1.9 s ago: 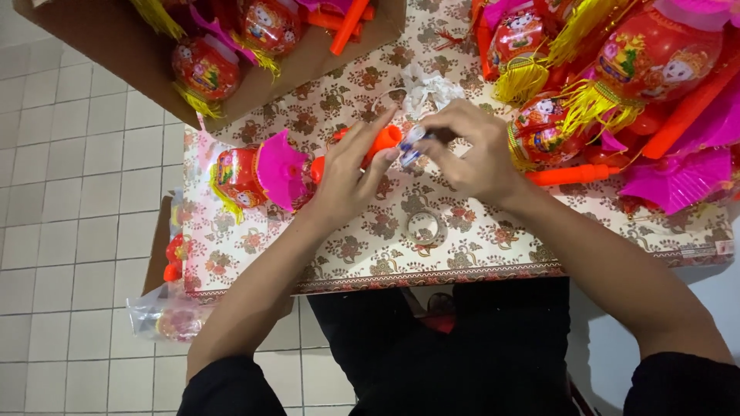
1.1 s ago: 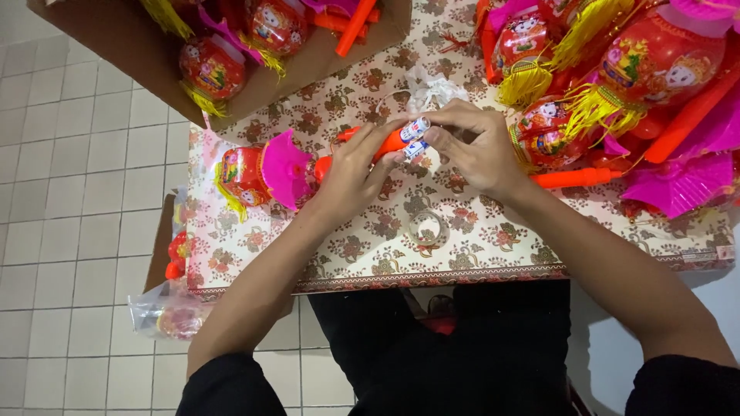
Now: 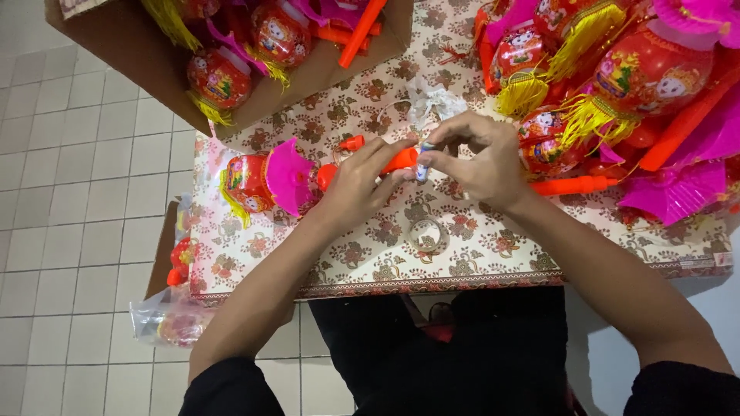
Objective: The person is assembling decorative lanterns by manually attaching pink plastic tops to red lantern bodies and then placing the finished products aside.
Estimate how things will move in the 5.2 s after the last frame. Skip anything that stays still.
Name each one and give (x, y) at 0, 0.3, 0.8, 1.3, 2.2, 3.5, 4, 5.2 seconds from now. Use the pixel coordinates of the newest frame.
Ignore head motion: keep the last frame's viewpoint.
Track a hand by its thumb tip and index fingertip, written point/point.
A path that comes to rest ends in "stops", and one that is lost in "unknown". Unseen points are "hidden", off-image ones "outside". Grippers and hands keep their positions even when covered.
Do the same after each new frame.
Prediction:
orange-red tube handle: (391, 161) (390, 164) (397, 164) (403, 174) (422, 157) (428, 172) (429, 166) (425, 153)
small orange-red handle cap: (351, 143) (351, 143) (351, 143) (351, 143) (382, 153) (394, 172) (393, 168) (386, 158)
blue and white battery: (422, 172) (416, 174) (425, 155) (420, 172) (398, 154) hidden hidden hidden
left hand: (412, 172)/(413, 142) (411, 171)/(411, 145) (412, 176)/(416, 152) (402, 185)/(411, 171) (379, 165)/(379, 146) (398, 177)/(395, 168) (394, 178)/(393, 162) (390, 168)/(389, 149)
right hand: (423, 156)/(437, 144) (413, 160)/(408, 151) (411, 167)/(412, 144) (403, 187)/(403, 159) (404, 167)/(404, 150) (408, 188)/(403, 150) (421, 156)/(425, 173) (408, 161)/(410, 146)

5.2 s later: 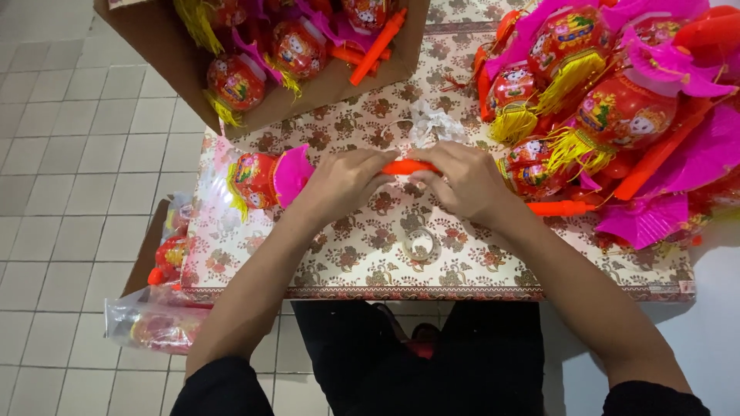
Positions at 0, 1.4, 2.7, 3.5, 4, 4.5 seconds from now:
red lantern with pink top and yellow tassel: (266, 180) (266, 180) (282, 172) (344, 129) (366, 142) (357, 128)
orange-red tube handle: (428, 169) (425, 181) (425, 161) (451, 131) (470, 130) (451, 137)
small orange-red handle cap: (392, 169) (394, 175) (397, 142) (445, 96) (469, 100) (446, 113)
left hand: (393, 180)/(394, 162) (393, 184)/(393, 172) (333, 126)/(327, 116) (366, 158)/(343, 109) (337, 161)/(353, 109) (377, 166)/(336, 89)
right hand: (412, 174)/(414, 161) (407, 181)/(410, 174) (427, 149)/(419, 172) (451, 134)/(442, 120) (476, 125)/(453, 140) (457, 134)/(433, 149)

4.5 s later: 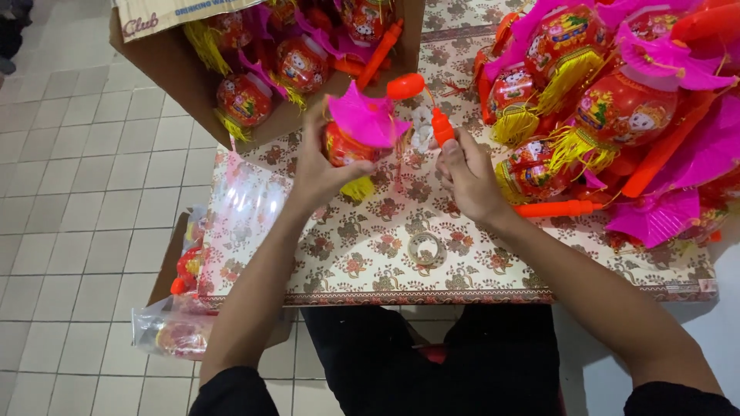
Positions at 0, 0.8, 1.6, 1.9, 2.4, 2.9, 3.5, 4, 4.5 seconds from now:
red lantern with pink top and yellow tassel: (356, 136) (323, 130) (307, 139) stops
orange-red tube handle: (447, 141) (433, 164) (429, 183) (422, 177) (430, 168) (428, 175) (422, 175) stops
small orange-red handle cap: (438, 118) (406, 151) (402, 181) (399, 177) (394, 170) (397, 175) (394, 174) (397, 178) (394, 173)
left hand: (375, 172)/(334, 100) (326, 150)/(300, 83) (412, 192)/(406, 168) (408, 188)/(403, 167) (404, 179)/(395, 163) (409, 183)/(403, 165) (406, 181)/(401, 162) (410, 187)/(408, 168) (406, 184)/(399, 166)
right hand: (452, 138)/(431, 153) (426, 163)/(420, 163) (412, 177)/(413, 183) (410, 184)/(415, 173) (412, 179)/(416, 163) (407, 176)/(410, 172) (406, 175)/(407, 169) (411, 176)/(406, 162) (408, 183)/(408, 168)

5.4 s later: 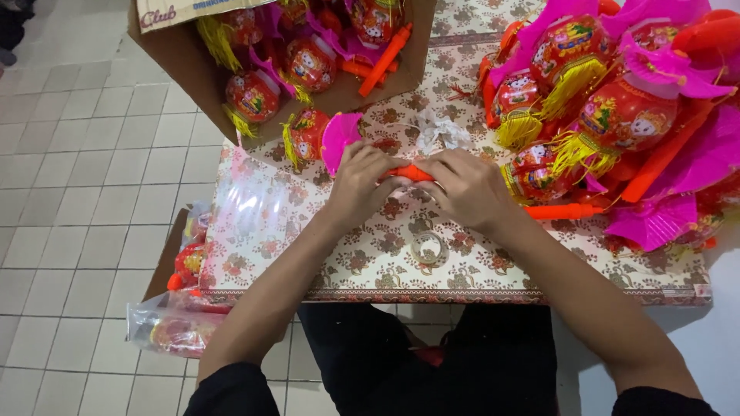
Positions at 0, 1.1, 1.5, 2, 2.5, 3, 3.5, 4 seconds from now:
orange-red tube handle: (427, 176) (432, 176) (439, 195) (453, 207) (462, 213) (455, 212) (447, 202) (439, 172)
blue and white battery: hidden hidden hidden hidden (448, 225) (435, 250) (430, 245) (430, 245)
blue and white battery: hidden (412, 170) (421, 201) (429, 246) (421, 246) stops
left hand: (410, 181)/(408, 165) (399, 166)/(398, 158) (399, 168)/(398, 159) (404, 173)/(403, 164) (405, 173)/(403, 167) (406, 175)/(404, 168) (408, 174)/(405, 170) (403, 168)/(402, 157)
right hand: (418, 182)/(423, 170) (415, 180)/(414, 162) (426, 203)/(421, 197) (446, 241)/(430, 239) (450, 232)/(445, 224) (445, 246)/(435, 239) (444, 247)/(430, 236) (426, 174)/(432, 161)

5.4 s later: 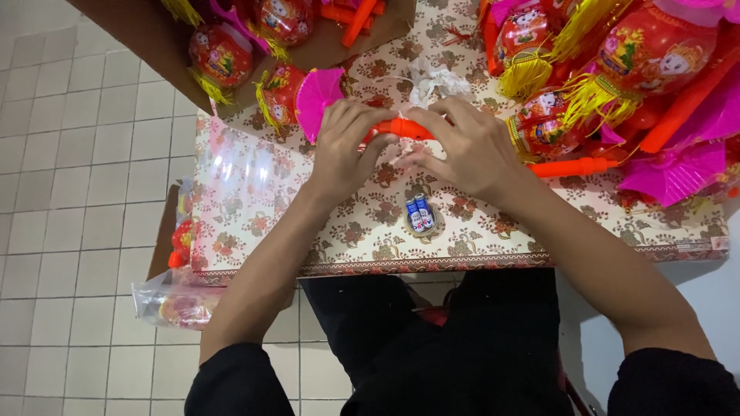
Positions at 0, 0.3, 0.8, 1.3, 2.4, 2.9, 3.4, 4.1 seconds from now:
red lantern with pink top and yellow tassel: (293, 97) (293, 97) (293, 97) (293, 97) (310, 93) (345, 108) (336, 92) (377, 119)
orange-red tube handle: (424, 131) (433, 132) (431, 131) (431, 132) (431, 116) (438, 137) (422, 132) (422, 132)
small orange-red handle cap: (387, 126) (388, 127) (390, 128) (392, 137) (406, 86) (404, 96) (376, 101) hidden
left hand: (398, 135)/(397, 115) (397, 135)/(396, 115) (398, 136)/(397, 116) (401, 144)/(398, 128) (331, 131)/(303, 53) (320, 84)/(342, 104) (302, 83)/(334, 77) (357, 121)/(360, 97)
right hand: (403, 155)/(409, 112) (417, 137)/(425, 106) (426, 124)/(422, 121) (413, 142)/(423, 125) (426, 127)/(417, 110) (414, 128)/(418, 96) (412, 124)/(405, 114) (439, 95)/(437, 83)

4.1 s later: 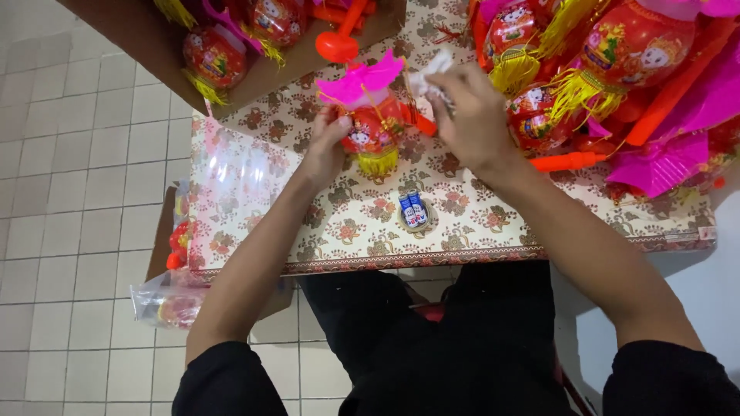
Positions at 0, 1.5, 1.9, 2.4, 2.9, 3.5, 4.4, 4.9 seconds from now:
red lantern with pink top and yellow tassel: (370, 117) (371, 105) (372, 103) (369, 106) (375, 108) (385, 119) (389, 114) (383, 118)
crumpled white cloth: (431, 76) (410, 103) (416, 105) (407, 99) (420, 110) (425, 111) (450, 101) (435, 92)
left hand: (351, 119)/(354, 95) (369, 133)/(361, 92) (367, 129)/(360, 92) (338, 121)/(355, 86) (395, 152)/(382, 102) (399, 166)/(391, 137) (377, 139)/(373, 92) (350, 120)/(378, 90)
right hand: (431, 93)/(429, 81) (414, 112)/(413, 102) (417, 123)/(413, 118) (414, 111)/(414, 111) (411, 119)/(419, 91) (421, 116)/(410, 81) (444, 92)/(435, 103) (424, 95)/(419, 102)

